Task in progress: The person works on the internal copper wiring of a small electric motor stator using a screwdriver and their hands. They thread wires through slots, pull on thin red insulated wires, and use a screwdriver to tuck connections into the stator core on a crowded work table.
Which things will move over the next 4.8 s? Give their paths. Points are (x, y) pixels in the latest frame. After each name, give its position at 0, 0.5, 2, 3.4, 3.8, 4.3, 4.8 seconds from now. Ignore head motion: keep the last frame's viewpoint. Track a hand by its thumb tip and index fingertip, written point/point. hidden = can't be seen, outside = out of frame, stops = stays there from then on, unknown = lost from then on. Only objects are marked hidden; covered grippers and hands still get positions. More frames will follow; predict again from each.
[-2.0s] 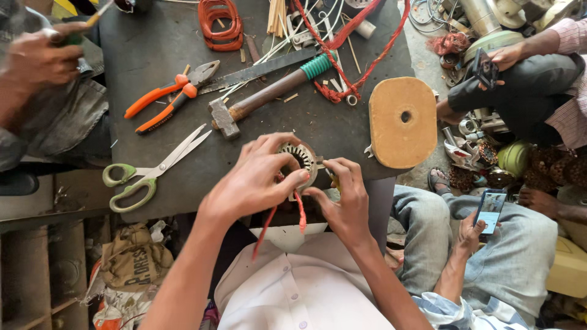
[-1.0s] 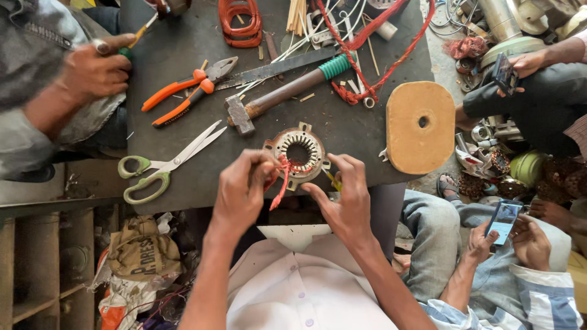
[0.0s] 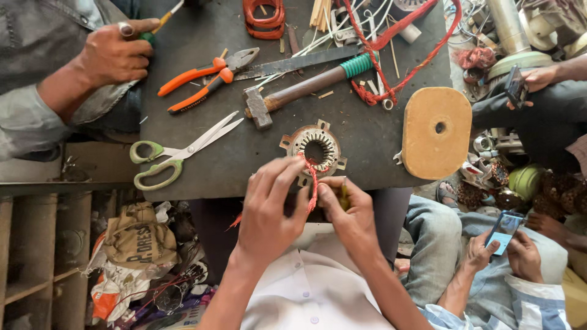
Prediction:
small yellow screwdriver: (344, 195) (350, 189) (362, 174) hidden (346, 203) (360, 193) (339, 198)
twisted red lead wires: (313, 185) (316, 176) (319, 181) (331, 192) (333, 186) (343, 191) hidden
left hand: (303, 190)/(300, 166) (321, 180)/(316, 175) (305, 168)/(314, 160) (303, 181)/(323, 145) (309, 179)/(326, 145) (310, 186)/(339, 150) (308, 180)/(333, 137)
right hand: (322, 189)/(317, 186) (328, 179)/(326, 175) (338, 162)/(339, 159) (349, 188)/(319, 183) (318, 183)/(329, 170) (369, 192)/(329, 174) (353, 193)/(320, 185)

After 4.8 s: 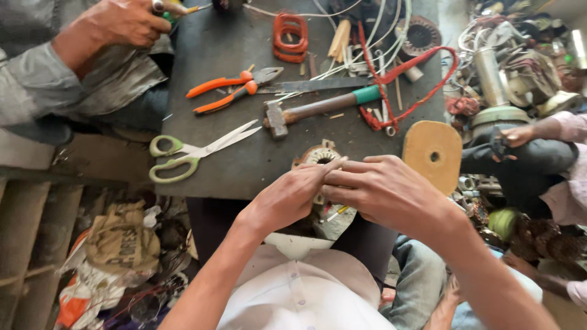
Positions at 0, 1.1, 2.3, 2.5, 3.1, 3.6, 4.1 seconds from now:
small yellow screwdriver: (341, 211) (352, 227) (353, 223) (359, 222) (373, 230) (369, 234) (363, 225)
twisted red lead wires: hidden (323, 194) (338, 204) (339, 210) (349, 225) (344, 201) (351, 197)
left hand: (311, 193)/(340, 155) (323, 196)/(319, 195) (324, 209)/(337, 187) (325, 203)/(337, 195) (329, 211)/(348, 202) (336, 201)/(339, 199) (326, 203)/(342, 191)
right hand: (354, 207)/(325, 196) (333, 209)/(337, 195) (339, 204)/(341, 195) (341, 205)/(343, 200) (356, 217)/(350, 222) (348, 215)/(345, 208) (335, 207)/(351, 196)

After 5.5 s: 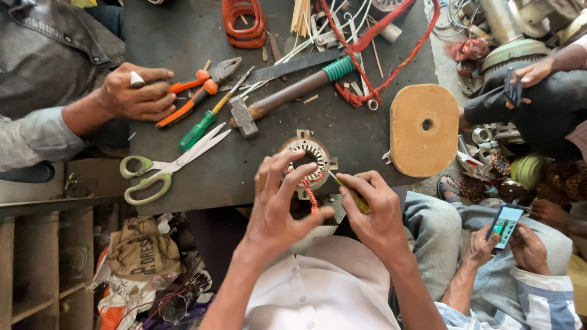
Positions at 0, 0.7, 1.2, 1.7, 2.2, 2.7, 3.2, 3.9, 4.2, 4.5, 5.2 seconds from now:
small yellow screwdriver: (353, 195) (347, 177) (349, 182) (348, 182) (346, 181) (341, 185) (342, 180) (354, 185) (353, 185) (343, 200) (342, 177)
twisted red lead wires: (309, 193) (308, 214) (306, 211) (307, 212) (313, 208) (310, 203) (310, 201) (301, 178) (292, 183) (277, 176) (295, 175)
left hand: (330, 211)/(313, 167) (319, 184)/(309, 187) (321, 186)/(308, 187) (321, 186)/(308, 186) (323, 185)/(309, 179) (323, 185)/(313, 174) (321, 185)/(306, 170) (321, 168)/(318, 171) (312, 172)/(309, 174) (298, 168)/(291, 163) (275, 177)/(283, 133)
right hand: (344, 188)/(341, 172) (343, 183)/(334, 172) (347, 188)/(337, 173) (343, 190)/(333, 172) (339, 186)/(333, 173) (339, 188)/(337, 177) (334, 184)/(329, 167) (348, 187)/(350, 178) (347, 185)/(348, 176) (319, 181)/(327, 164) (309, 165)/(308, 157)

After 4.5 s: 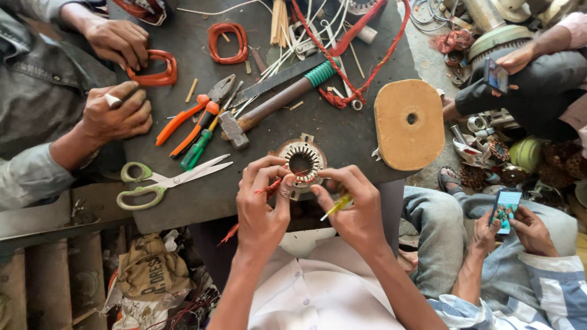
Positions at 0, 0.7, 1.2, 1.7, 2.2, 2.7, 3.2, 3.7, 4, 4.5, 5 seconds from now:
small yellow screwdriver: (339, 204) (336, 182) (346, 169) (317, 215) (320, 203) (330, 202) (335, 197) (351, 179) (339, 197) (371, 181) (350, 200)
twisted red lead wires: (272, 187) (290, 185) (292, 185) (290, 186) (291, 191) (298, 194) (297, 195) (301, 196) (303, 200) (308, 204) (310, 203)
left hand: (292, 177)/(285, 173) (270, 188)/(273, 146) (296, 168)/(300, 161) (271, 183)/(267, 182) (279, 198)/(284, 169) (294, 189)/(297, 172) (297, 186)/(295, 177) (298, 188)/(296, 179) (299, 188)/(297, 180) (299, 190)/(299, 185) (300, 190)/(300, 184)
right hand: (315, 188)/(320, 171) (303, 174)/(301, 166) (319, 153)/(317, 143) (304, 186)/(306, 172) (305, 186)/(294, 173) (308, 184)/(311, 174) (305, 187)/(304, 178) (322, 185)/(320, 192) (313, 192)/(311, 186) (342, 174)/(334, 183) (318, 192)/(312, 197)

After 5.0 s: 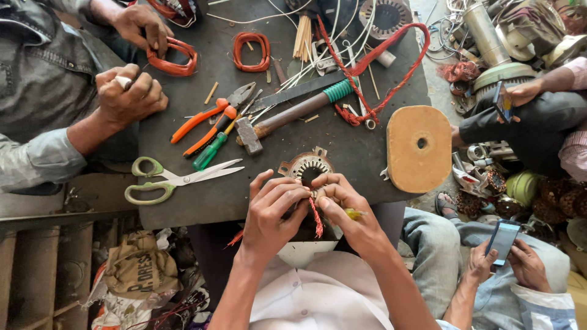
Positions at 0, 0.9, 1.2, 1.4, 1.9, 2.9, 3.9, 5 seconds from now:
small yellow screwdriver: (353, 214) (331, 189) (349, 199) (337, 231) (338, 225) (335, 205) (326, 231) (338, 227)
twisted red lead wires: (315, 213) (313, 212) (299, 201) (302, 202) (311, 209) (317, 204) (318, 212) (304, 184)
left hand: (306, 199)/(307, 194) (306, 196)/(306, 186) (291, 191)/(289, 186) (286, 203)/(287, 198) (309, 231)/(307, 225) (311, 200)/(321, 191) (302, 196)/(302, 197) (305, 198)/(310, 190)
right hand: (323, 202)/(316, 207) (299, 184)/(300, 177) (322, 186)/(321, 185) (310, 213)/(309, 207) (311, 213)/(304, 213) (323, 197)/(328, 189) (325, 215)/(312, 203) (317, 200)/(318, 190)

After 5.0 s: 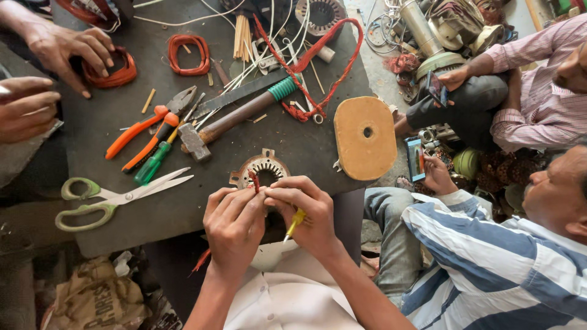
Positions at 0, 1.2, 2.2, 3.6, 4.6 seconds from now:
small yellow screwdriver: (295, 222) (261, 194) (288, 205) (284, 215) (278, 218)
twisted red lead wires: (256, 184) hidden (241, 174) (243, 194) (263, 199)
left hand: (260, 198)/(263, 189) (259, 205)/(259, 200) (247, 198)/(253, 191) (252, 213)/(240, 172) (257, 199)/(265, 182)
right hand: (271, 198)/(270, 189) (268, 200)/(248, 195) (264, 194)/(258, 184) (259, 199)/(257, 191) (262, 199)/(268, 195)

